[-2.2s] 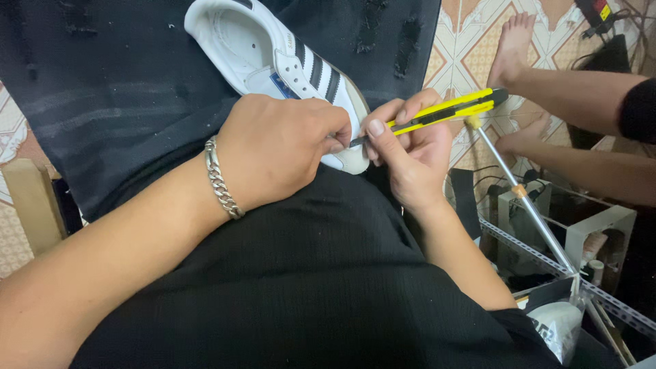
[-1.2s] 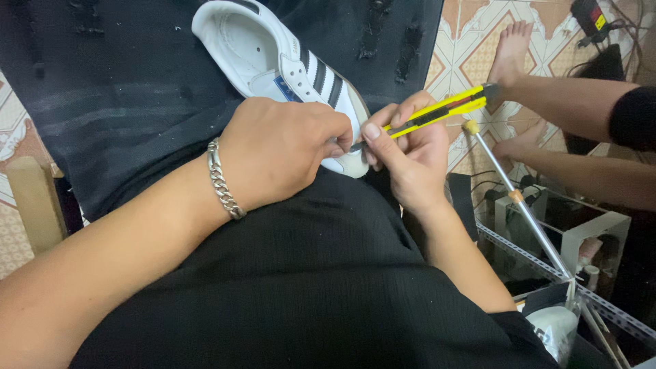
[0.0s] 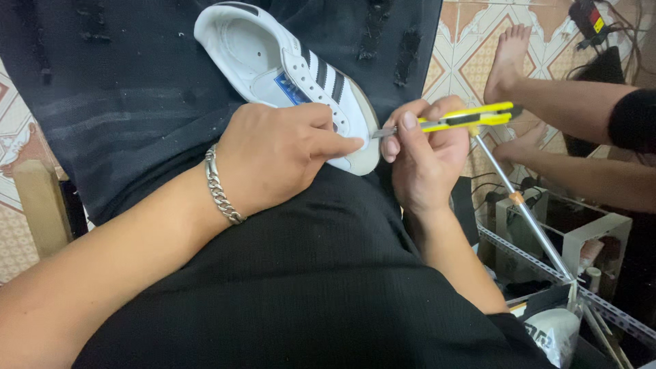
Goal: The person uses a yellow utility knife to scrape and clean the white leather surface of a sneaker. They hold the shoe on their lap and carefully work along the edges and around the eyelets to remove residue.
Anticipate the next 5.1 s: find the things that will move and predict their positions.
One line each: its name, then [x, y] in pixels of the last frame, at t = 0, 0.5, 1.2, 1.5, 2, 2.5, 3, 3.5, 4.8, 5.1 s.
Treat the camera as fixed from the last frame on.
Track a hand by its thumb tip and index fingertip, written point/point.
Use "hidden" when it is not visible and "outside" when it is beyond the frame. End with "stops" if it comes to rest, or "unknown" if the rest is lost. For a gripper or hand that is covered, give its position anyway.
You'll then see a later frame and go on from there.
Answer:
white sneaker with black stripes: [294, 85] [291, 87] [289, 87] [289, 88] [290, 88] [287, 86] [293, 88] [291, 85] [259, 168] [255, 165]
yellow utility knife: [451, 120] [446, 150] [431, 136] [424, 111] [436, 105] [434, 139] [419, 105] [434, 90] [343, 214] [344, 220]
left hand: [335, 144]/[355, 149] [326, 143]/[334, 153] [333, 148]/[332, 154] [318, 146]/[335, 159] [334, 145]/[337, 152] [336, 144]/[330, 152] [328, 140]/[330, 149] [340, 144]/[341, 145] [225, 212]/[252, 240] [231, 208]/[244, 232]
right hand: [406, 116]/[430, 119] [388, 136]/[420, 143] [363, 136]/[395, 137] [359, 131]/[387, 125] [377, 119]/[407, 117] [367, 135]/[396, 138] [354, 130]/[381, 125] [371, 121]/[400, 114] [290, 216]/[282, 224] [284, 219]/[270, 225]

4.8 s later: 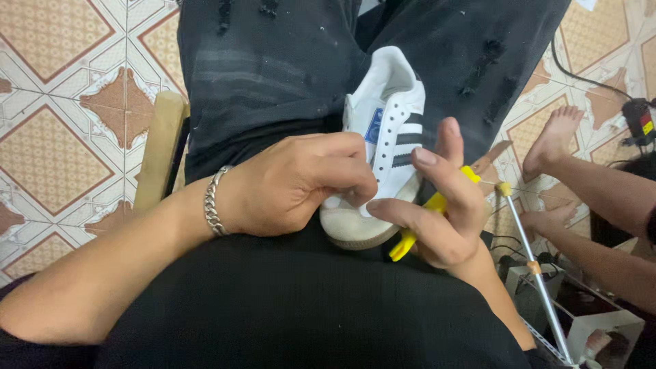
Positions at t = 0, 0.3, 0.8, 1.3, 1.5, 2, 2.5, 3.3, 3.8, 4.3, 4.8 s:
white sneaker with black stripes: [379, 149] [379, 145] [384, 127] [368, 80] [405, 110] [468, 51] [515, 179] [339, 139] [324, 90] [332, 90] [331, 90]
yellow utility knife: [436, 207] [439, 211] [440, 205] [433, 147] [497, 164] [585, 169] outside [455, 179] [472, 61] [460, 136] [440, 134]
left hand: [341, 176]/[361, 204] [350, 173]/[356, 196] [361, 161]/[350, 124] [352, 167]/[341, 95] [373, 147]/[409, 114] [519, 170]/[599, 81] unknown
right hand: [385, 197]/[376, 202] [379, 198]/[373, 198] [388, 192]/[371, 189] [386, 154]/[374, 146] [432, 170]/[440, 162] [588, 111]/[570, 41] [639, 16]/outside [411, 150]/[429, 111] [392, 92]/[403, 63] [510, 125]/[428, 110] [395, 123]/[401, 113]

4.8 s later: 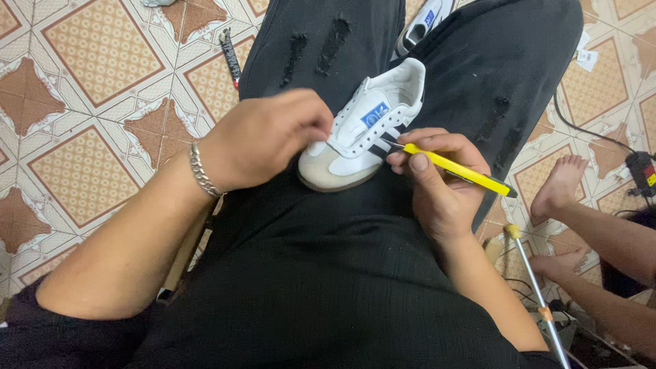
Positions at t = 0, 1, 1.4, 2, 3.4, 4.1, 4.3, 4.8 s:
white sneaker with black stripes: [364, 127] [361, 124] [361, 119] [350, 117] stops
yellow utility knife: [453, 167] [421, 163] [416, 171] [390, 126] [385, 150] [378, 166] [377, 163] [407, 142]
left hand: [322, 133]/[323, 134] [306, 153]/[295, 163] [303, 145]/[305, 153] [304, 142]/[305, 147] [301, 141]/[300, 143] [302, 139]/[296, 149] [302, 143]/[296, 150] [313, 151]/[301, 141]
right hand: [416, 156]/[420, 149] [370, 157]/[379, 149] [352, 158]/[371, 155] [334, 139]/[346, 131] [327, 142]/[344, 147] [325, 144]/[330, 153] [328, 143]/[334, 153] [347, 139]/[370, 136]

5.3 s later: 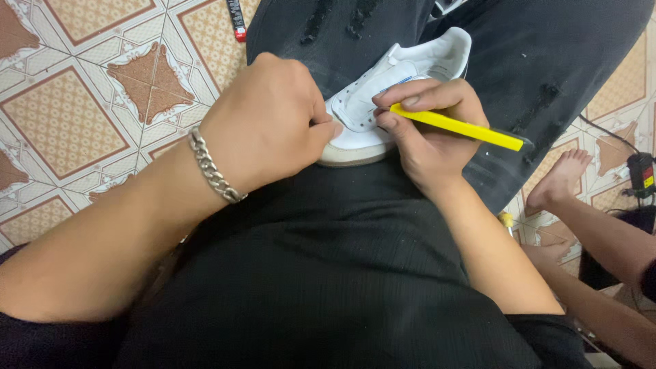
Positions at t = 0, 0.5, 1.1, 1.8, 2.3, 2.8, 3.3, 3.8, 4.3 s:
yellow utility knife: [454, 126] [435, 133] [423, 120] [417, 135] [425, 122] [416, 131] [413, 140] [426, 127] [413, 138]
left hand: [335, 124]/[321, 132] [320, 117]/[317, 125] [325, 118]/[325, 120] [325, 117]/[324, 121] [324, 118]/[326, 119] [326, 111]/[324, 113] [326, 119]/[326, 124] [328, 114]/[325, 118] [326, 113]/[326, 115]
right hand: [381, 111]/[409, 108] [368, 122]/[386, 123] [357, 117]/[368, 116] [361, 113]/[372, 124] [362, 116]/[379, 117] [356, 111]/[367, 118] [359, 117]/[370, 126] [360, 119]/[385, 118] [357, 115]/[370, 121]

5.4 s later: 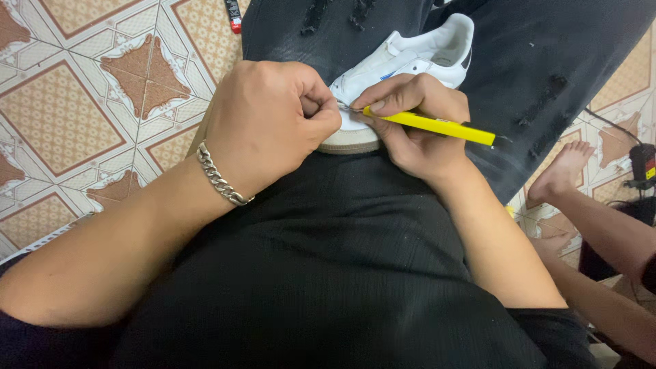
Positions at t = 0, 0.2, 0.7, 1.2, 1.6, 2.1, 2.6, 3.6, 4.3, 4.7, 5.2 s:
yellow utility knife: [426, 124] [422, 125] [426, 131] [458, 117] [434, 124] [420, 147] [418, 160] [416, 156] [410, 162] [413, 162] [435, 165]
left hand: [327, 107]/[328, 111] [326, 108]/[328, 111] [327, 109]/[328, 115] [332, 120]/[323, 137] [331, 105]/[317, 121] [332, 108]/[323, 119] [334, 105]/[307, 128] [334, 105]/[308, 127] [334, 109]/[311, 132] [328, 108]/[308, 132] [340, 113]/[323, 137]
right hand: [359, 113]/[384, 113] [358, 109]/[380, 114] [364, 112]/[383, 117] [385, 111]/[418, 107] [367, 114]/[391, 113] [363, 118]/[375, 127] [367, 113]/[374, 126] [366, 119]/[372, 129] [371, 134]/[365, 138] [370, 132]/[364, 136] [368, 133]/[390, 143]

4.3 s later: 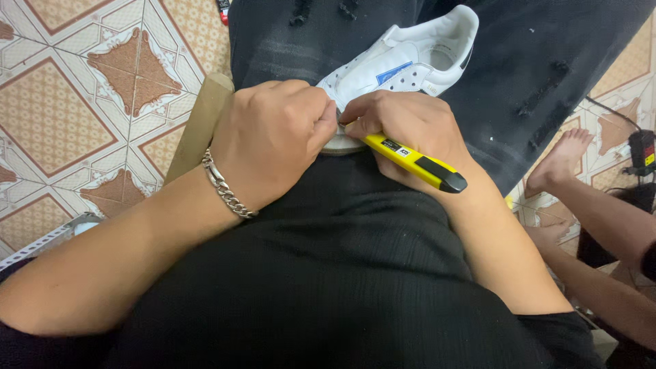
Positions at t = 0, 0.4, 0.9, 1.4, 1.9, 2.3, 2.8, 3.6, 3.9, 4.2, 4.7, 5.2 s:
white sneaker with black stripes: [387, 78] [387, 78] [388, 80] [387, 76] [387, 76] [389, 78] [398, 82] [414, 90] [415, 83] [416, 80] [433, 84] [449, 98]
yellow utility knife: [406, 158] [409, 158] [432, 160] [425, 154] [409, 169] [435, 159] [419, 170] [450, 192] [487, 177] [483, 167] [548, 176] [553, 174]
left hand: [326, 104]/[303, 129] [320, 103]/[299, 129] [332, 108]/[315, 133] [333, 104]/[310, 120] [331, 104]/[308, 130] [333, 103]/[310, 128] [353, 126]/[347, 120] [349, 124]/[351, 115] [339, 98]/[345, 92] [348, 106]/[349, 98] [386, 138]/[378, 112] [389, 148]/[427, 155]
right hand: [365, 129]/[359, 134] [364, 127]/[357, 132] [362, 128]/[384, 138] [362, 116]/[371, 135] [360, 118]/[372, 133] [367, 123]/[372, 127] [373, 137]/[391, 107] [414, 143]/[435, 128] [459, 115]/[465, 111] [462, 111]/[464, 99] [500, 140]/[507, 134] [529, 152]/[507, 146]

